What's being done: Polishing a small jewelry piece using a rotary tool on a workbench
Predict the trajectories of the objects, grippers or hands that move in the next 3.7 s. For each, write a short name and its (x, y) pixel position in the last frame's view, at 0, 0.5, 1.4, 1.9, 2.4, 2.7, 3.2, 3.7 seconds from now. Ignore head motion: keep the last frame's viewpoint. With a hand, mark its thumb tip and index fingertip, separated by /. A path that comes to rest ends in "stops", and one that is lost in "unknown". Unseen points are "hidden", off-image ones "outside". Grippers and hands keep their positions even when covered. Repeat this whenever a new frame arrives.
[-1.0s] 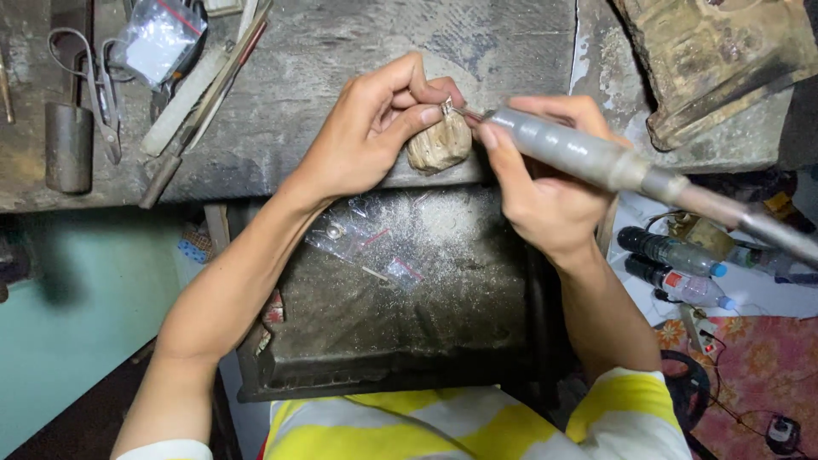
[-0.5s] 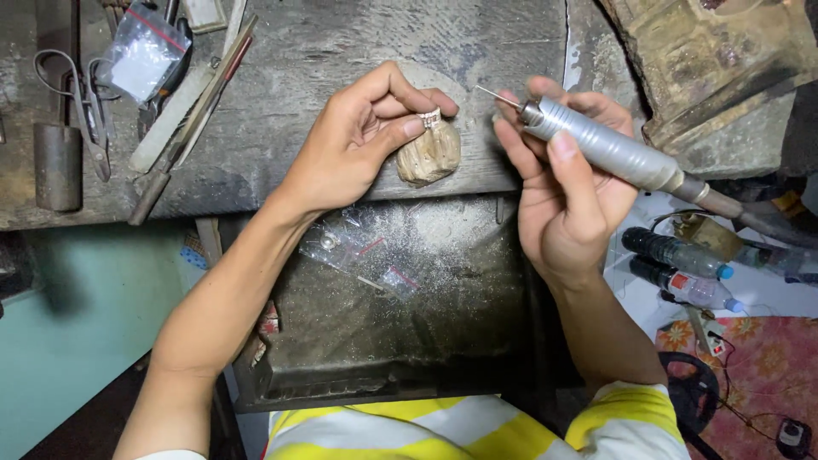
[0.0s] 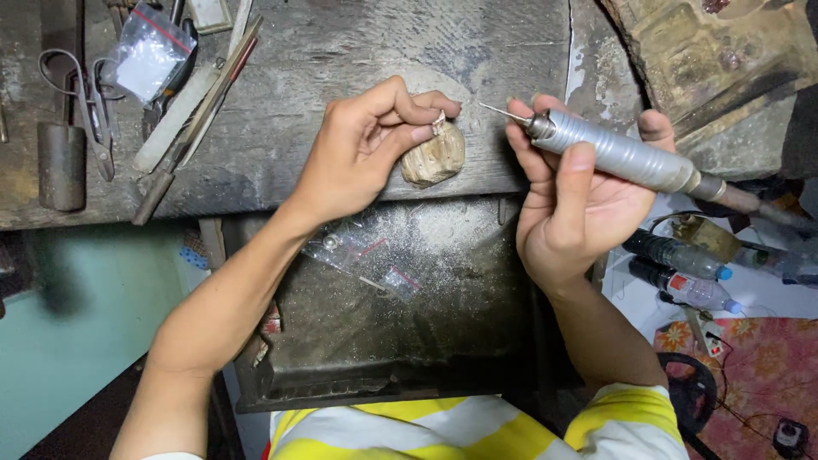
gray rotary tool handpiece: (619, 155) (584, 170) (559, 166) (550, 172) (549, 180) (567, 186) (576, 191) (590, 193)
small silver ring: (438, 123) (439, 123) (440, 129) (437, 129) (441, 131) (439, 125) (433, 112) (420, 99)
left hand: (421, 122)/(409, 127) (429, 127)/(416, 127) (435, 131)/(405, 133) (434, 129)/(408, 134) (434, 131)/(408, 135) (430, 126)/(418, 127) (429, 119)/(447, 93) (408, 92)/(422, 83)
right hand: (577, 146)/(640, 119) (533, 158)/(588, 138) (484, 148)/(523, 129) (473, 151)/(510, 132) (476, 156)/(512, 136) (499, 160)/(534, 142) (513, 163)/(552, 146) (529, 159)/(560, 143)

